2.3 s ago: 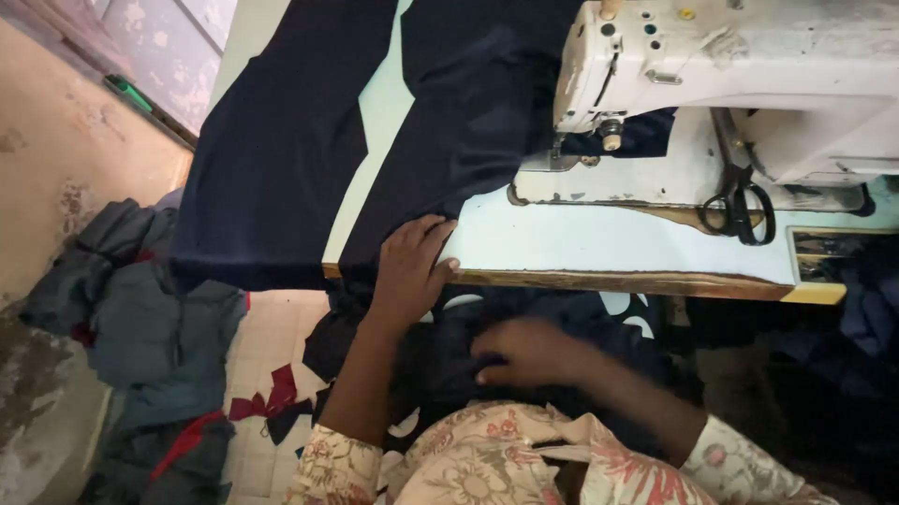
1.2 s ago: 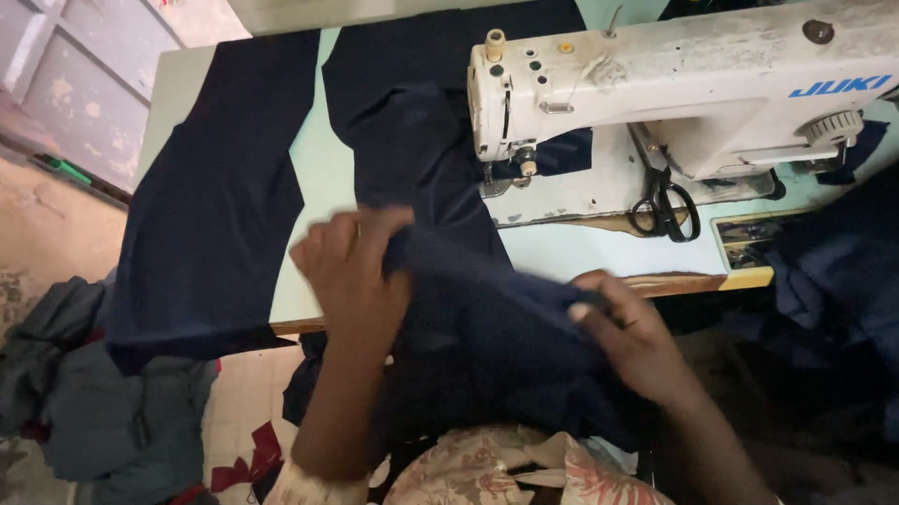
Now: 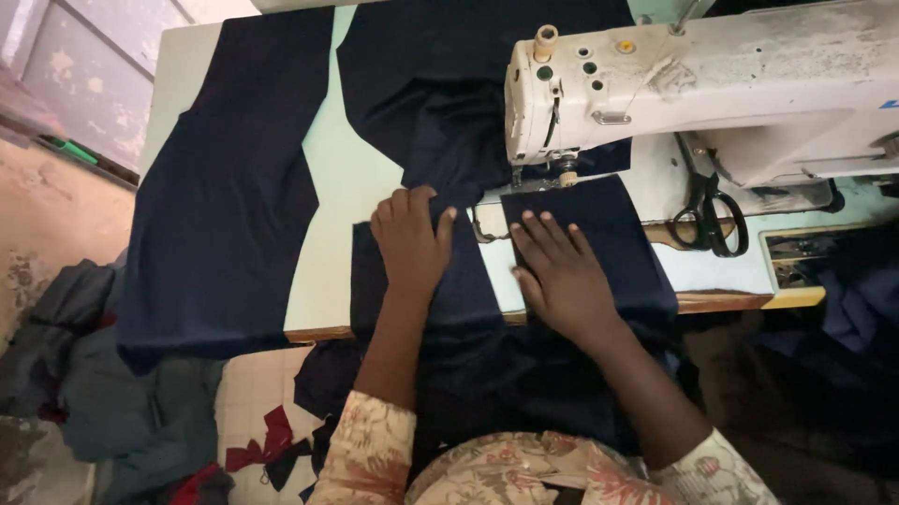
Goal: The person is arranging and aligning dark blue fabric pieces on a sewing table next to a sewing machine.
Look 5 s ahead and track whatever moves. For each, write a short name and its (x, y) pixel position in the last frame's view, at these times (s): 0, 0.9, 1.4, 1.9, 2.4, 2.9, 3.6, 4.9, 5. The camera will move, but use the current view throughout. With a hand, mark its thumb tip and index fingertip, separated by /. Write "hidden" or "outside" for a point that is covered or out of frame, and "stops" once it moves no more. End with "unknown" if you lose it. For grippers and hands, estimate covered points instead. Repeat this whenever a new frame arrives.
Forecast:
dark blue fabric panel: (421, 288) (441, 289) (451, 284) (455, 272) (448, 267) (455, 242) (465, 258) (443, 166) (439, 157)
dark blue fabric panel: (590, 274) (571, 274) (585, 261) (589, 247) (578, 245) (587, 227) (611, 248) (611, 214) (608, 211)
left hand: (455, 210)/(433, 193) (498, 204)/(492, 201) (526, 235)/(529, 207) (525, 218)/(526, 191) (509, 170)/(503, 144) (493, 102)/(485, 70) (508, 274)/(491, 223) (522, 191)/(503, 144) (523, 198)/(505, 142)
right hand: (514, 271)/(511, 228) (528, 339)/(537, 289) (550, 325)/(546, 295) (537, 310)/(535, 278) (518, 255)/(518, 221) (520, 326)/(500, 288) (525, 372)/(556, 394) (527, 237)/(515, 207) (531, 267)/(511, 229)

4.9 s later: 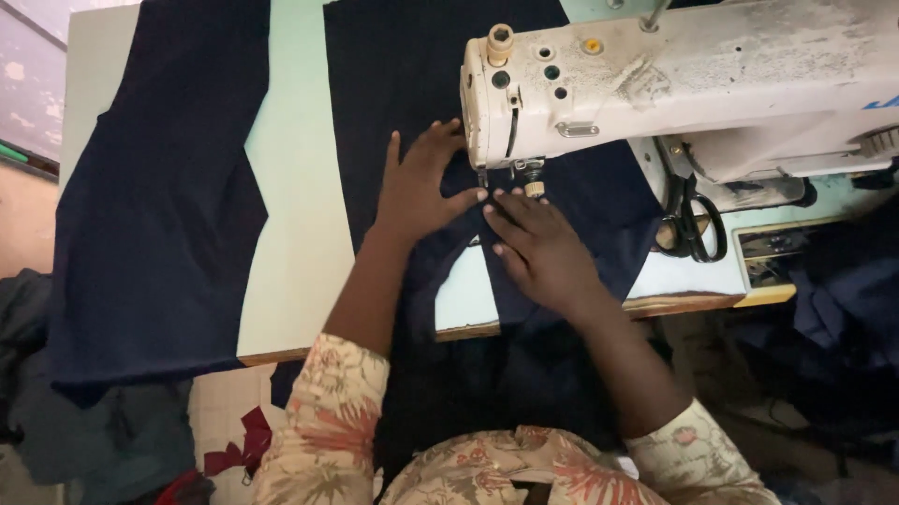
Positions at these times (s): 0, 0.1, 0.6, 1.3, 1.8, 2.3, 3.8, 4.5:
dark blue fabric panel: (400, 168) (395, 158) (390, 205) (404, 229) (403, 218) (401, 202) (386, 255) (380, 250)
dark blue fabric panel: (583, 217) (580, 215) (561, 243) (563, 252) (568, 231) (565, 217) stops
left hand: (489, 193)/(467, 141) (490, 201)/(469, 138) (357, 404)/(332, 419) (419, 269)/(406, 243) (505, 327)/(494, 286) (490, 310)/(490, 267) (407, 433)/(401, 405) (335, 419)/(339, 396)
right hand: (494, 245)/(481, 212) (500, 279)/(477, 237) (574, 364)/(559, 332) (499, 419)/(484, 403) (512, 341)/(503, 312) (505, 334)/(494, 304) (492, 261)/(491, 255) (491, 255)/(497, 248)

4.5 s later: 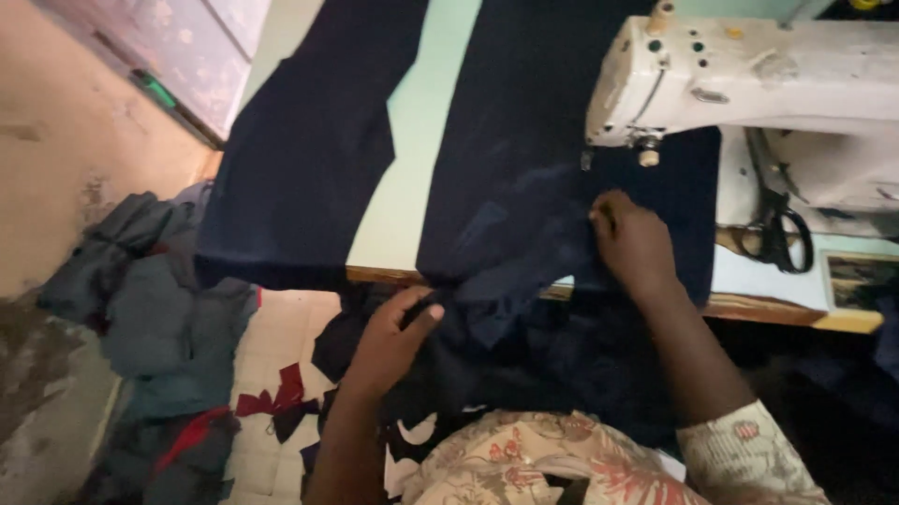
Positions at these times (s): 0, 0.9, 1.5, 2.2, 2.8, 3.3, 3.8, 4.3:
dark blue fabric panel: (506, 182) (493, 150) (497, 158) (496, 165) (502, 162) (517, 178) (520, 173) (533, 161)
left hand: (444, 307)/(445, 296) (481, 297)/(460, 323) (480, 326)/(435, 320) (363, 245)/(377, 256) (398, 265)/(382, 271) (565, 396)/(542, 398) (582, 389)/(560, 387) (593, 282)/(590, 279)
right hand: (593, 214)/(598, 210) (470, 303)/(506, 320) (494, 320)/(488, 329) (538, 217)/(538, 205) (552, 204)/(550, 191) (593, 201)/(595, 198) (588, 226)/(591, 211) (593, 269)/(606, 255)

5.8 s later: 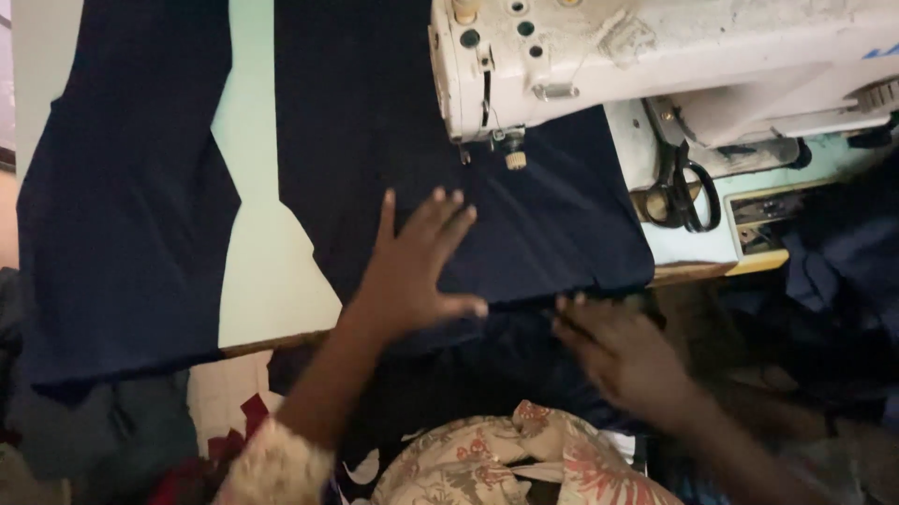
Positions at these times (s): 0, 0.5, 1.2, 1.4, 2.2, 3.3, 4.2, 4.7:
dark blue fabric panel: (372, 154) (389, 184) (376, 193) (370, 197) (370, 187) (367, 149) (366, 91) (369, 83)
dark blue fabric panel: (555, 196) (564, 210) (554, 230) (551, 227) (552, 226) (551, 190) (554, 143) (551, 130)
left hand: (489, 315)/(472, 213) (476, 381)/(478, 380) (493, 374)/(483, 370) (497, 379)/(489, 369) (521, 423)/(530, 429) (486, 308)/(485, 272) (473, 195)/(472, 162) (468, 187)/(474, 161)
right hand: (568, 347)/(555, 318) (478, 351)/(475, 360) (485, 400)/(494, 417) (516, 407)/(511, 405) (492, 367)/(499, 384) (494, 335)/(488, 322) (490, 256)/(479, 234) (486, 238)/(470, 217)

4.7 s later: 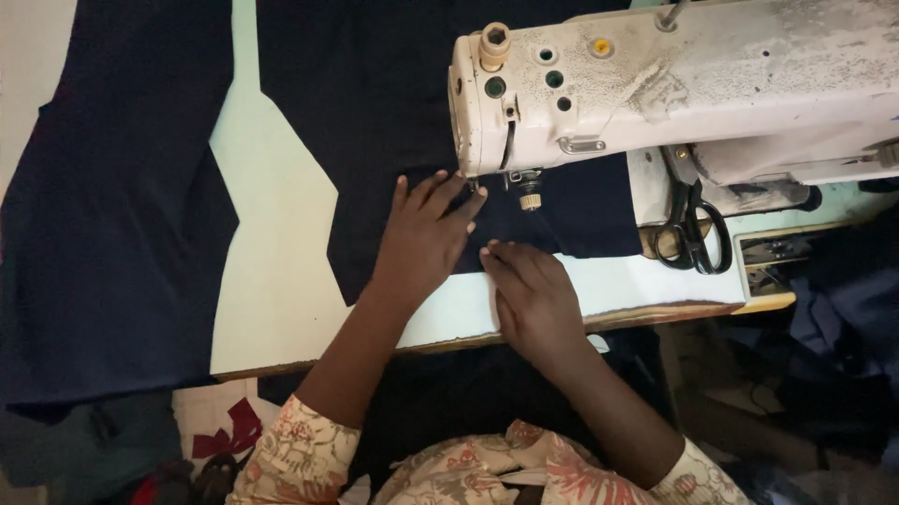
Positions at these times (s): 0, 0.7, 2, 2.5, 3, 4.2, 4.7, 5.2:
dark blue fabric panel: (379, 112) (370, 80) (363, 66) stops
dark blue fabric panel: (576, 196) (578, 170) stops
bundle of dark blue fabric: hidden (483, 395) outside outside (522, 494) stops
left hand: (476, 222)/(484, 196) (484, 205)/(459, 125) outside/(445, 433) outside outside outside (446, 460)/(455, 420) (192, 314)/(210, 305)
right hand: (494, 280)/(479, 256) (506, 243)/(493, 225) outside/(482, 503) outside/(856, 501) unknown

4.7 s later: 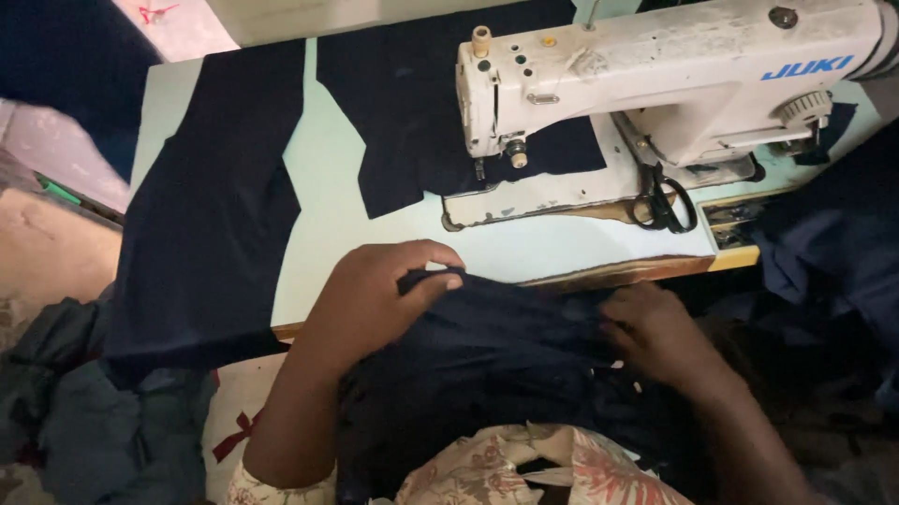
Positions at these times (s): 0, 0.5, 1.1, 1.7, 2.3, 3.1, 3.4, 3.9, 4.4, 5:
dark blue fabric panel: (506, 344) (340, 278) (410, 230) (415, 207) (390, 228) (390, 228) (390, 228) (390, 228) (390, 228) (383, 262)
dark blue fabric panel: (211, 210) (211, 210) (211, 210) (211, 210) (209, 210) (215, 203) (224, 179) (511, 319) (531, 325) (524, 277)
left hand: (460, 273)/(466, 260) (304, 178)/(316, 171) (443, 193)/(453, 186) (472, 203)/(458, 177) (264, 236)/(255, 244) (245, 223)/(245, 234) (243, 200)/(258, 209) (442, 283)/(463, 240) (451, 201)/(454, 155) (462, 248)/(426, 208)
right hand: (605, 332)/(600, 323) (530, 344)/(511, 325) (501, 318)/(497, 316) (496, 325)/(501, 347) (515, 321)/(507, 315) (512, 350)/(501, 333) (516, 313)/(504, 267) (571, 273)/(545, 276) (662, 373)/(632, 347) (492, 252)/(492, 211)

